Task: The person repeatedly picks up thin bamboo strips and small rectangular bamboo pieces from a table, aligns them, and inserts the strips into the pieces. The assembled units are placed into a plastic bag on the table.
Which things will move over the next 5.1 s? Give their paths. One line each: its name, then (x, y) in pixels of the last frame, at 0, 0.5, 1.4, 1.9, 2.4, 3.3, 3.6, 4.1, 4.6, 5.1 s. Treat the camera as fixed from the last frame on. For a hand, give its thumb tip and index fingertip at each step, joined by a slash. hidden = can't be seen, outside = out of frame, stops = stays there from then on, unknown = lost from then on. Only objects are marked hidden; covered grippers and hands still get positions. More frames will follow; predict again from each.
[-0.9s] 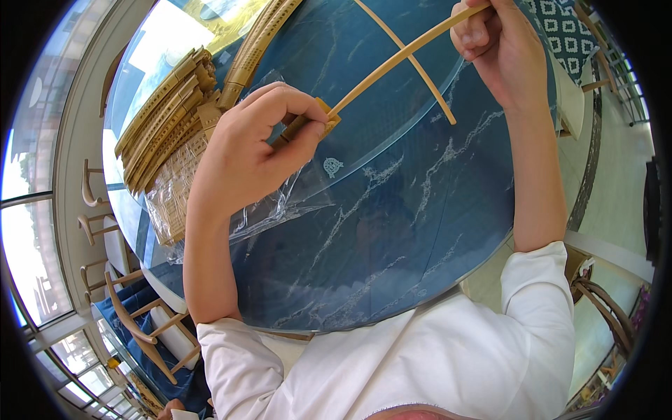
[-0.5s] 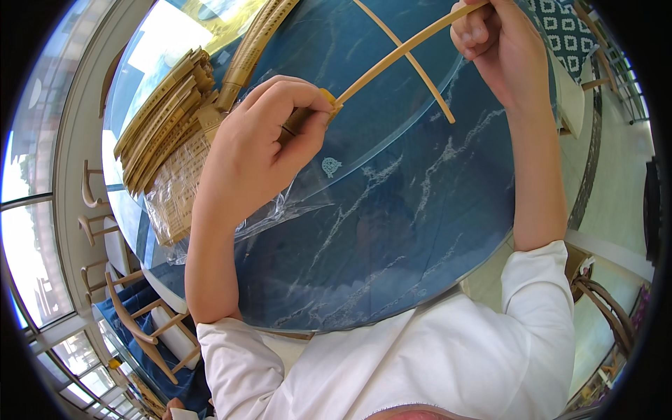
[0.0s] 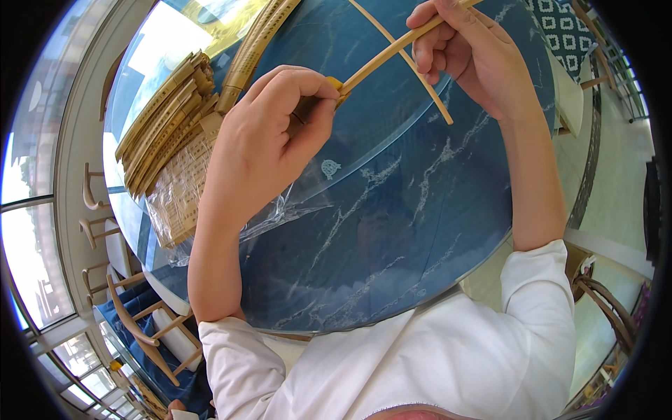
thin bamboo stick: (397, 46) (361, 49) (347, 78) (336, 91) hidden hidden hidden hidden hidden hidden
thin bamboo stick: (411, 61) (411, 61) (411, 61) (411, 61) (402, 52) (407, 17) (405, 27) (407, 34) (369, 62) (348, 81)
printed brown paper sleeve: (301, 113) (288, 104) (228, 183) (223, 180) (213, 191) (289, 121) (290, 122) (294, 125) (309, 115) (321, 108)
left hand: (323, 106)/(324, 94) (308, 100)/(297, 94) (326, 108)/(316, 103) (327, 110)/(317, 104) (306, 97)/(295, 93) (288, 94)/(287, 66) (291, 97)/(289, 66) (294, 103)/(293, 60) (304, 107)/(301, 55) (309, 107)/(307, 53)
right hand: outside/(416, 25) outside/(421, 7) (365, 58)/(364, 63) (351, 81)/(341, 93) (424, 70)/(448, 73) outside outside outside (429, 3)/(424, 23) (370, 54)/(366, 64)

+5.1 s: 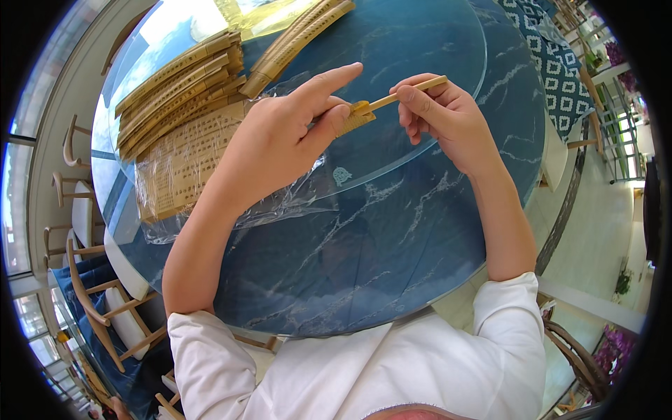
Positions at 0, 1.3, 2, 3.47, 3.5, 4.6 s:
printed brown paper sleeve: (352, 118) (361, 117) (373, 119) (379, 50) (377, 51) hidden
small bundle of brown sleeves: (293, 40) (293, 40) (293, 40) (379, 42) (377, 43) (323, 43)
left hand: (341, 114)/(354, 65) (345, 123)/(371, 78) (364, 126)/(377, 68) (337, 53)/(341, 30) (337, 54)/(340, 30) (181, 43)/(166, 40)
right hand: (408, 83)/(397, 90) (378, 116)/(375, 120) (389, 116)/(383, 109) (431, 62)/(434, 46) (428, 64)/(433, 45) (387, 39)/(394, 9)

